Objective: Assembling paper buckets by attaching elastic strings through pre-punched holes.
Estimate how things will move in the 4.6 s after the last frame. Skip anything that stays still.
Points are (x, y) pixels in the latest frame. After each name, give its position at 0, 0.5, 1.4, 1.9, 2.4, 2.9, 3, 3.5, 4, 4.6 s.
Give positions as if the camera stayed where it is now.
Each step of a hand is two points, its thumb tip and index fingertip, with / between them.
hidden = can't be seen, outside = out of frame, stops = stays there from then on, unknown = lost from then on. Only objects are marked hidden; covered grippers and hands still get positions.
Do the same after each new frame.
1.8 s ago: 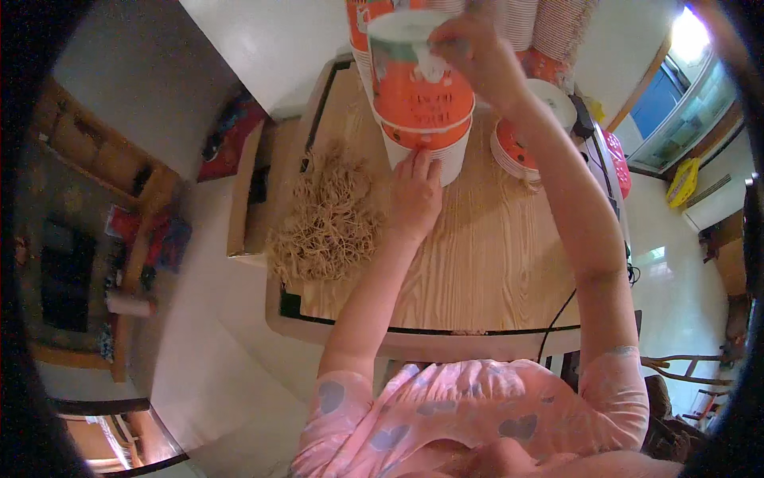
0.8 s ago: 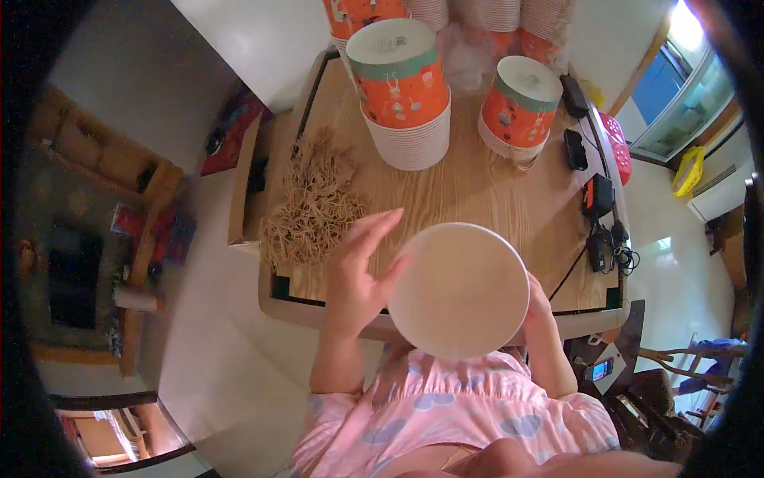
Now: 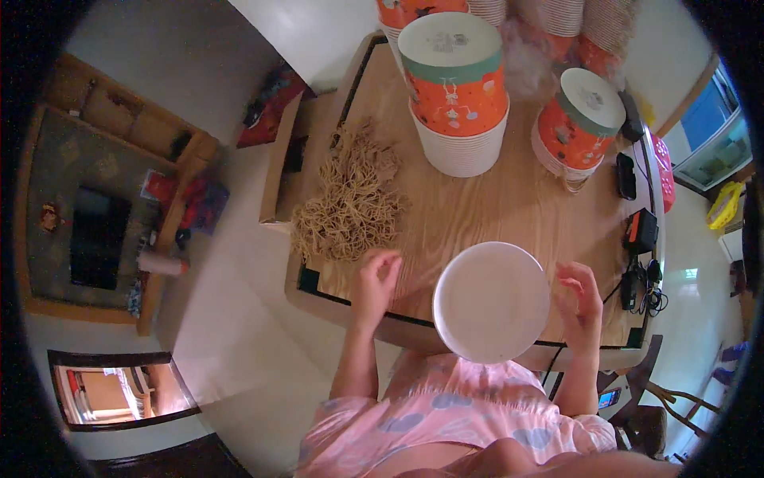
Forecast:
orange paper bucket with white inside: (491, 301) (491, 301) (491, 301) (491, 301) (491, 301) (491, 301) (491, 301) (508, 282) (506, 282) (477, 286)
tan elastic string: hidden hidden (366, 139) (415, 227) (467, 254) (486, 247) (486, 246) (496, 237) (500, 234) (503, 246)
left hand: (398, 261)/(397, 254) (336, 197)/(334, 193) (366, 114)/(368, 117) (430, 250)/(425, 240) (459, 261)/(457, 257) (477, 264)/(470, 228) (504, 262)/(496, 223) (488, 242)/(487, 241) (493, 242)/(491, 234) (497, 250)/(495, 248)
right hand: (555, 293)/(563, 269) (563, 270)/(564, 240) (560, 274)/(564, 252) (557, 303)/(567, 281) (491, 268)/(483, 249) (500, 249)/(497, 243) (498, 248)/(495, 242) (520, 243)/(517, 220) (512, 242)/(514, 238) (526, 261)/(526, 235)

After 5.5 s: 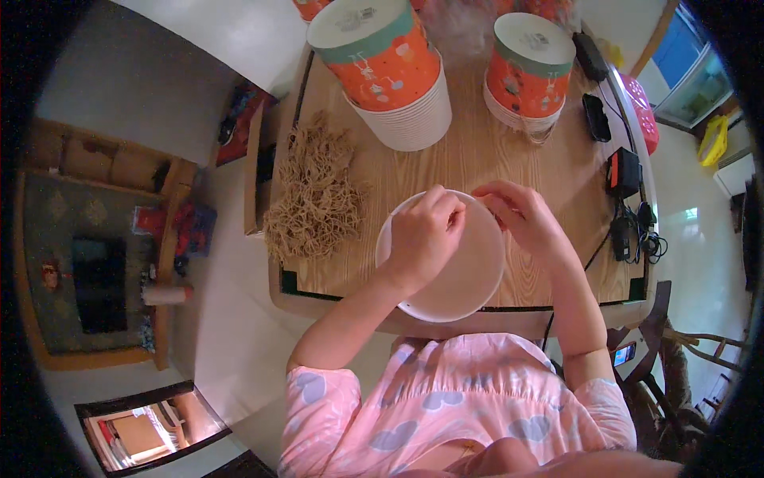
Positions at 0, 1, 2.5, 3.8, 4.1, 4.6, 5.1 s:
orange paper bucket with white inside: (449, 263) (452, 265) (485, 258) (478, 278) (478, 279) (478, 277) (480, 283)
tan elastic string: (463, 210) (475, 207) (488, 203) (470, 232) (473, 243) (480, 242) (478, 247)
left hand: (459, 216)/(456, 213) (464, 218)/(463, 216) (481, 212)/(474, 199) (469, 250)/(470, 233) (465, 254)/(466, 239) (464, 252)/(465, 238) (461, 263)/(465, 240)
right hand: (485, 202)/(478, 200) (489, 212)/(480, 206) (498, 194)/(496, 189) (497, 235)/(488, 231) (509, 217)/(503, 210) (495, 243)/(492, 235) (491, 251)/(473, 242)

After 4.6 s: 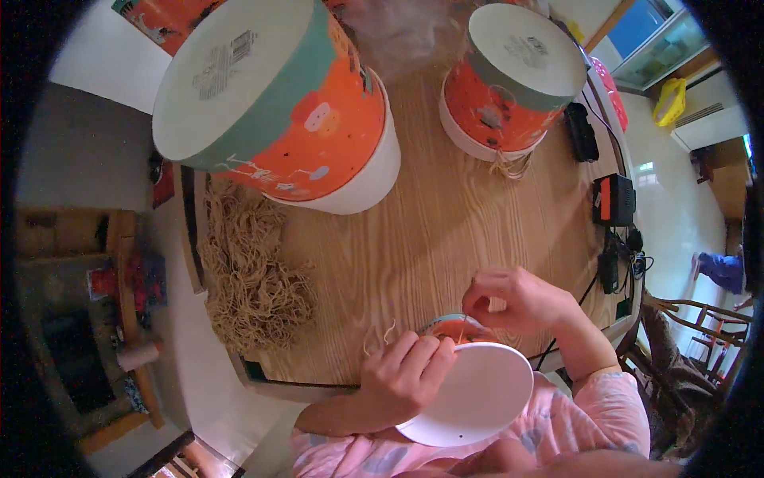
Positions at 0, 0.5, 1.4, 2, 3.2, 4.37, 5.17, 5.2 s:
orange paper bucket with white inside: (466, 382) (468, 384) (466, 383) (467, 385) (473, 383) (491, 373) (485, 368) (486, 367)
tan elastic string: (461, 335) (459, 341) (466, 331) (458, 341) (475, 287) (481, 273) (480, 286) (480, 287)
left hand: (445, 355)/(445, 343) (442, 361)/(445, 345) (441, 358)/(443, 345) (440, 360)/(442, 347) (471, 310)/(457, 300) (484, 289)/(478, 284) (477, 299)/(469, 293) (475, 299)/(467, 293)
right hand: (477, 325)/(473, 316) (474, 340)/(452, 334) (493, 295)/(492, 296) (472, 333)/(459, 325) (486, 273)/(494, 268) (494, 269)/(483, 262) (487, 283)/(486, 274) (487, 282)/(487, 273)

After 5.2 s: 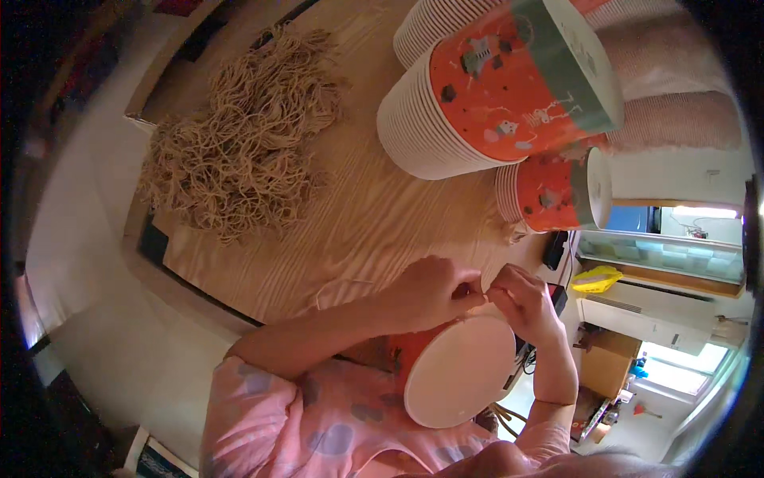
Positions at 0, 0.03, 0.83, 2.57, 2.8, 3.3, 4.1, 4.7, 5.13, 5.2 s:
orange paper bucket with white inside: (451, 366) (452, 365) (428, 365) stops
tan elastic string: (483, 296) (483, 297) (473, 309) (470, 307) (471, 307) (474, 306) (471, 308) stops
left hand: (481, 304)/(469, 297) (481, 304)/(468, 296) (460, 314)/(470, 307) (469, 301)/(464, 303) (473, 301)/(466, 301) (475, 288)/(470, 299) (465, 298)/(469, 295) (467, 298)/(467, 292) (459, 292)/(459, 288) (460, 293)/(460, 289)
right hand: (489, 297)/(492, 290) (488, 296)/(490, 290) (479, 297)/(476, 293) (483, 305)/(488, 302) (485, 301)/(489, 299) (483, 307)/(487, 302) (476, 305)/(474, 301) (475, 302)/(475, 298) (489, 324)/(478, 319) (490, 325)/(479, 319)

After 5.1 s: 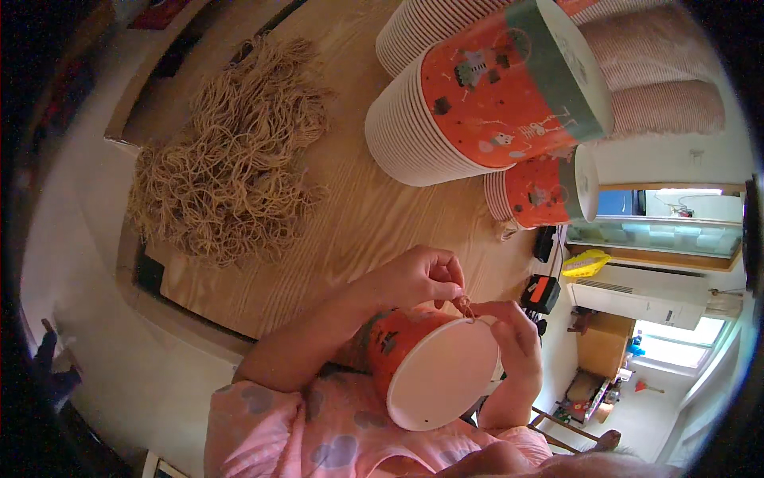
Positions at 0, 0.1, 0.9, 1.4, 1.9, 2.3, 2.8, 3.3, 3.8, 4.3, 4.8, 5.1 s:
left hand: (459, 294)/(459, 290) (460, 295)/(460, 290) (461, 294)/(461, 287) (461, 306)/(462, 300) (465, 308)/(464, 302) (463, 303)/(464, 300) (459, 301)/(459, 298) (450, 306)/(446, 300) (467, 308)/(464, 301) (462, 297)/(459, 297) (461, 296)/(464, 285) (459, 296)/(460, 294)
right hand: (490, 322)/(479, 318) (491, 324)/(480, 318) (471, 306)/(471, 299) (475, 308)/(481, 302) unknown

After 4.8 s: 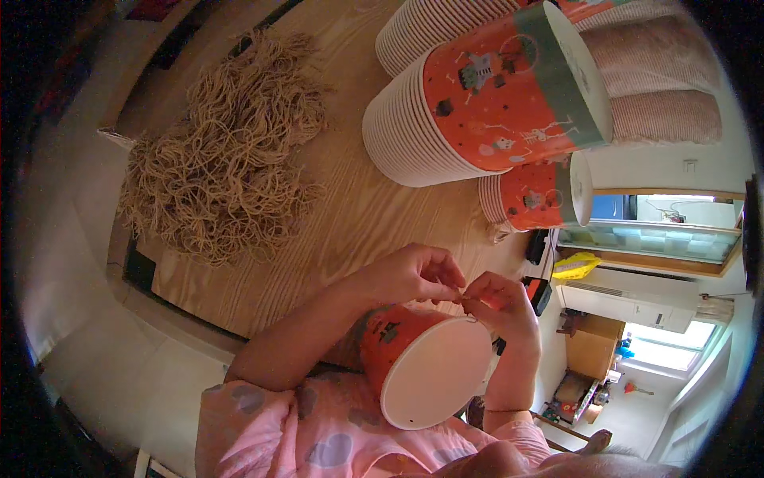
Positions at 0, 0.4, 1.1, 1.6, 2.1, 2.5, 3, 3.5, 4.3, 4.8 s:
tan elastic string: (463, 298) (462, 298) (462, 300) (462, 299) (461, 298) (462, 299) (463, 302) (462, 298) (458, 294) (446, 293)
left hand: (456, 297)/(459, 287) (454, 298)/(454, 295) (449, 293)/(451, 291) (457, 301)/(454, 293) (454, 300)/(454, 295) (455, 297)/(453, 294) (456, 302)/(452, 295) (458, 296)/(454, 292) (445, 285)/(444, 281) (437, 285)/(436, 282)
right hand: (462, 306)/(466, 297) (463, 306)/(465, 298) (464, 303)/(462, 297) (463, 304)/(462, 300) (462, 303)/(461, 298) (463, 302)/(462, 297) (465, 301)/(463, 300) (462, 302)/(461, 299) (456, 295)/(462, 283) (444, 290)/(454, 287)

